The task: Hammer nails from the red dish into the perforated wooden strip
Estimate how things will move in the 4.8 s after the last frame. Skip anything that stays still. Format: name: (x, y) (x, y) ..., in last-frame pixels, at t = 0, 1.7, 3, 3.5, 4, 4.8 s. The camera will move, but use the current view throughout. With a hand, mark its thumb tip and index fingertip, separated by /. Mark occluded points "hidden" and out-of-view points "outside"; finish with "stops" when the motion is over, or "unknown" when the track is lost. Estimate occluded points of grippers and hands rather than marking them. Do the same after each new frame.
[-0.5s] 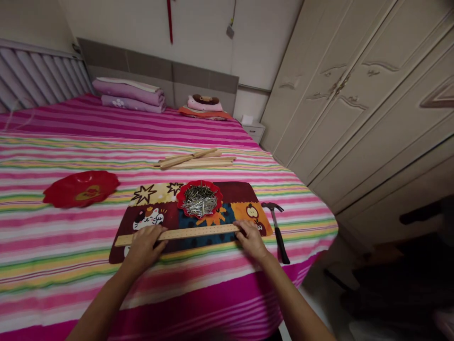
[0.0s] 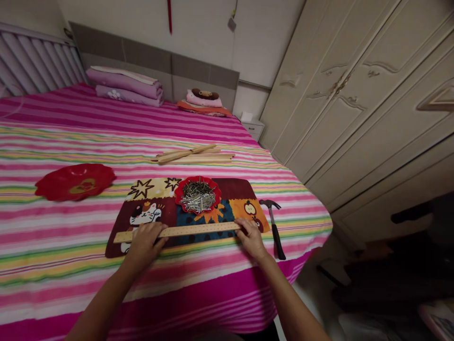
perforated wooden strip: (184, 230) (185, 231) (181, 233) (190, 234) (195, 234) (195, 234)
left hand: (166, 236)/(167, 230) (155, 239)/(157, 231) unknown
right hand: (238, 230)/(234, 223) (243, 225)/(240, 215) (249, 232)/(245, 222) (253, 236)/(248, 222) (265, 255)/(260, 253) (270, 248)/(264, 250)

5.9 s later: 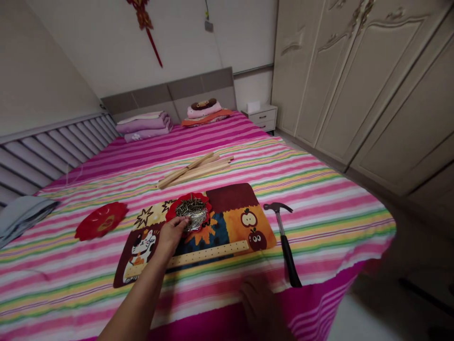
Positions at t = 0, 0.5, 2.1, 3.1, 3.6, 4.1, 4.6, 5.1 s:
claw hammer with black grip: (284, 240) (284, 240) hidden (270, 281) (282, 288) (272, 289) (287, 297) (283, 298)
small metal nail: hidden (192, 230) (246, 241) (242, 241) hidden hidden hidden hidden
small metal nail: hidden hidden hidden hidden hidden (184, 222) (227, 240) (233, 240)
left hand: (190, 217)/(190, 220) (197, 231)/(190, 223) (246, 239)/(246, 239) (240, 242)/(242, 245) (188, 224)/(188, 225) (185, 220)/(185, 224) (229, 240)/(228, 240) (233, 240)/(233, 240)
right hand: (246, 292)/(237, 292) (250, 299)/(242, 303) unknown

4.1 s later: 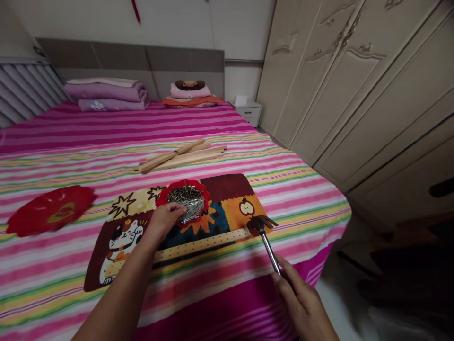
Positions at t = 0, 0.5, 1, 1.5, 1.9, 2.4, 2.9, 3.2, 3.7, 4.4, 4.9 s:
claw hammer with black grip: (277, 270) (295, 275) (292, 276) (281, 274) (270, 268) (285, 275) (282, 278) (285, 280) stops
small metal nail: (185, 210) (236, 227) (240, 228) (242, 230) (240, 231) hidden hidden hidden hidden hidden hidden
small metal nail: hidden hidden hidden hidden hidden hidden hidden (205, 215) (219, 224) (231, 228) (234, 230)
left hand: (187, 209)/(185, 212) (240, 228)/(236, 228) (241, 227)/(239, 228) (240, 230)/(241, 233) (239, 230)/(239, 234) (197, 214)/(199, 214) (189, 211)/(189, 216) (208, 217)/(204, 216) (219, 227)/(218, 223) (235, 229)/(232, 227) (236, 230)/(234, 231)
right hand: (276, 276)/(270, 254) (293, 277)/(285, 256) (289, 277)/(281, 258) (278, 276)/(269, 255) (268, 269)/(260, 250) (282, 278)/(275, 256) (279, 282)/(273, 259) (280, 281)/(274, 260) (282, 281)/(274, 260) (282, 281)/(274, 262) (280, 282)/(271, 263)

